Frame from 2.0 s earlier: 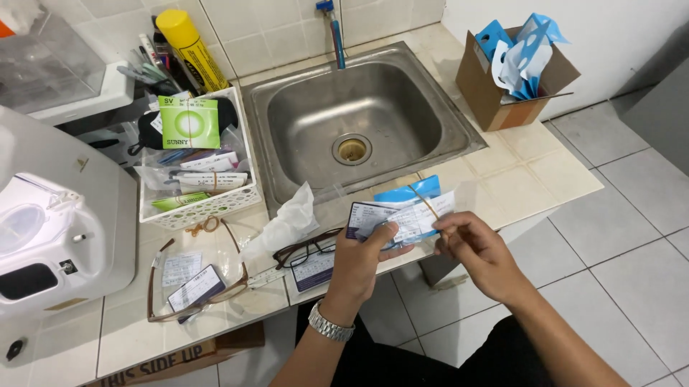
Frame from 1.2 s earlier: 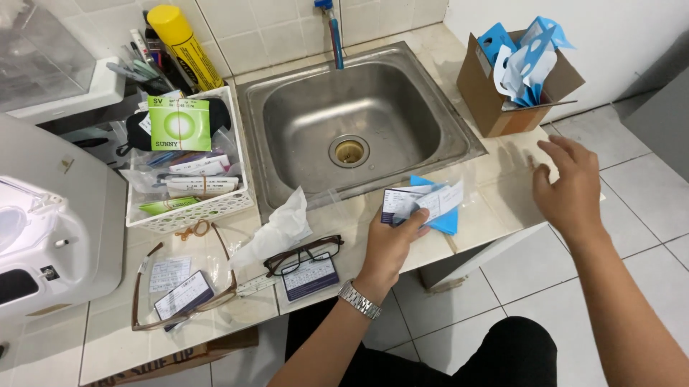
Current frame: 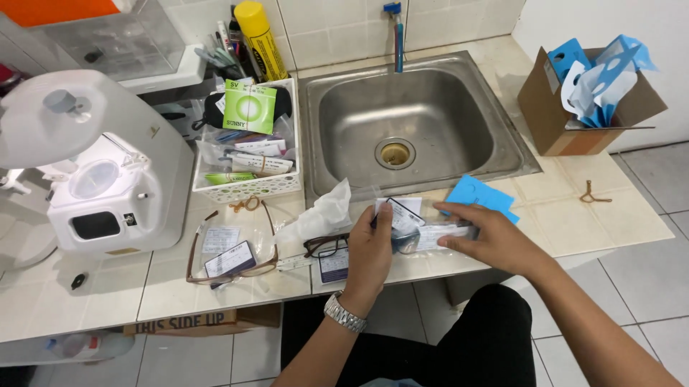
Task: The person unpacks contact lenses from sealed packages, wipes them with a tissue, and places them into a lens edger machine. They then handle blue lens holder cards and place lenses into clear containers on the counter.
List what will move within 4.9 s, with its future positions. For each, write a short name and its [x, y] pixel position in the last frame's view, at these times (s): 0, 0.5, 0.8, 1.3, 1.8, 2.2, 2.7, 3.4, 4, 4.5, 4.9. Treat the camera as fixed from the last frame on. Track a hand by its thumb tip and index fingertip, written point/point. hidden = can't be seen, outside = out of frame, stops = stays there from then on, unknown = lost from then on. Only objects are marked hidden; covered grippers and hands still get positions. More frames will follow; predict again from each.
white and purple card: [401, 211] [403, 207] [404, 208] [445, 237] [442, 253] stops
clear plastic bag with glasses and paper labels: [433, 235] [468, 235] [495, 226] [495, 212] [457, 238] [450, 237] stops
blue lens envelope: hidden hidden [478, 193] [478, 193] [478, 193] [502, 189] [554, 174] [458, 188] [452, 297] [358, 266] [327, 291]
white tissue lens sleeve: hidden hidden hidden hidden hidden hidden hidden hidden hidden [456, 251] [431, 260]
left hand: [387, 205]/[380, 207] [381, 201]/[400, 206] [382, 203]/[403, 206] [427, 218]/[421, 224] [444, 259]/[450, 199] [447, 261]/[444, 223] [459, 245]/[444, 202] [461, 245]/[430, 175] [446, 343]/[459, 272] [391, 275]/[390, 236] [406, 264]/[413, 263]
right hand: [441, 245]/[437, 206] [480, 241]/[476, 233] [508, 233]/[498, 221] [509, 215]/[498, 211] [474, 233]/[459, 221] [512, 221]/[502, 183] [548, 187]/[540, 175] [465, 246]/[454, 215] [455, 306]/[462, 308] [475, 247]/[469, 243] [449, 250]/[443, 251]

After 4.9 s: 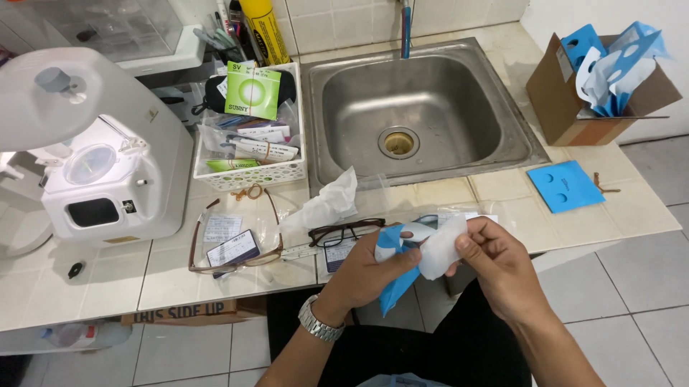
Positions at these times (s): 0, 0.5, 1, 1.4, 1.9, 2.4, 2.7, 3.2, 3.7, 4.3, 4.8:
blue lens envelope: [396, 266] [402, 240] [407, 249] [370, 217] [333, 232] [333, 238] [298, 262] [342, 323] [211, 337] [167, 343] outside
white tissue lens sleeve: [441, 247] [435, 242] [446, 244] [418, 229] [376, 235] [374, 240] [342, 265] [376, 330] [248, 331] [201, 351] outside
clear round lens: hidden hidden hidden hidden [446, 183] [426, 179] [411, 168] [216, 221] [230, 263] [241, 304] [57, 304]
left hand: [417, 252]/[423, 251] [426, 244]/[423, 239] [438, 236]/[437, 236] [386, 188]/[371, 211] [330, 200]/[336, 212] [328, 205]/[342, 223] [302, 235]/[317, 237] [352, 315]/[356, 310] [206, 320]/[238, 319] [164, 327]/[203, 312] outside/[14, 338]
right hand: [460, 238]/[453, 239] [447, 226]/[436, 221] [461, 224]/[458, 220] [434, 266]/[430, 228] [461, 172]/[452, 164] [442, 177]/[437, 167] [435, 162]/[430, 153] [280, 216]/[273, 180] [276, 264]/[276, 230] [281, 304]/[288, 291] [80, 297]/[105, 280]

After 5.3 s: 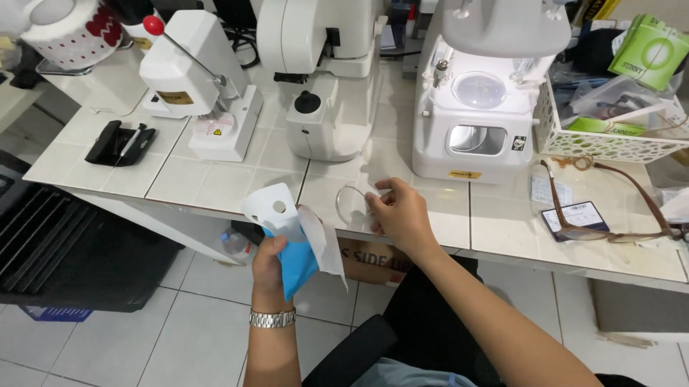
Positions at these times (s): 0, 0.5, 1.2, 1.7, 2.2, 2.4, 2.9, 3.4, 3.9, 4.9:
blue lens envelope: [286, 242] [278, 234] [306, 239] [478, 259] outside outside outside outside outside outside
white tissue lens sleeve: [324, 245] [311, 226] [337, 232] [526, 258] hidden hidden hidden hidden hidden hidden
small black lens block: [399, 189] [399, 189] [406, 192] [421, 195] stops
left hand: [286, 236]/[307, 206] [264, 217]/[294, 214] [310, 215]/[312, 242] [505, 261]/[500, 229] outside outside outside outside outside outside
right hand: [369, 198]/[378, 190] [350, 214]/[348, 194] [403, 201]/[403, 185] [555, 268]/[545, 244] outside outside outside outside outside outside

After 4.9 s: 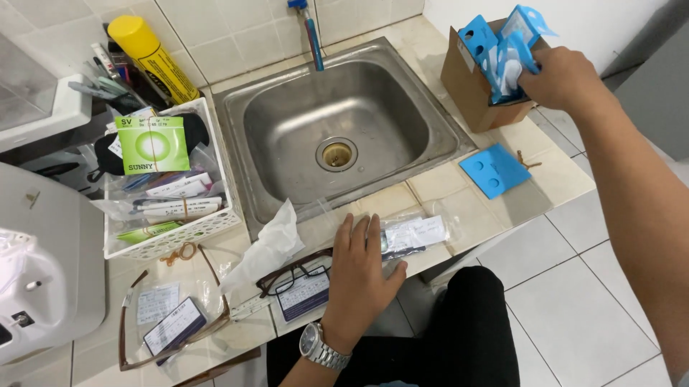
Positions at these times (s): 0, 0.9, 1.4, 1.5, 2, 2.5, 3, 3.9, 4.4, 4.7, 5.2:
blue lens envelope: [520, 52] [554, 59] stops
blue lens envelope: [494, 171] [496, 167] [508, 220] [462, 246] [407, 308] [410, 311] [384, 373] outside outside outside outside
left hand: [404, 259]/[378, 218] [392, 253]/[387, 228] [401, 257]/[383, 227] [418, 269]/[404, 251] [403, 305]/[399, 274] [405, 348]/[386, 267] [354, 384]/[349, 318] outside outside outside outside
right hand: [525, 73]/[539, 76] [494, 173]/[516, 141] [505, 221]/[522, 218] [469, 258]/[477, 254] [417, 305]/[406, 304] [458, 313]/[432, 276] [386, 364]/[383, 343] outside outside outside outside

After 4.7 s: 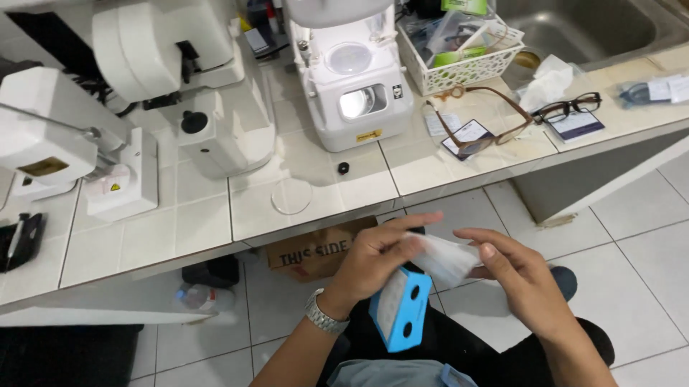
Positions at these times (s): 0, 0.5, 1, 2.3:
blue lens envelope: [401, 307] [218, 268] [198, 291] outside
white tissue lens sleeve: [445, 258] [249, 224] [212, 239] outside
clear round lens: hidden [284, 217] [246, 179] [457, 91]
left hand: [417, 240]/[431, 247] [201, 218]/[220, 224] [167, 231]/[178, 263] outside/[655, 76]
right hand: [482, 245]/[457, 237] [319, 215]/[319, 207] [251, 197]/[255, 183] [669, 147]/[657, 115]

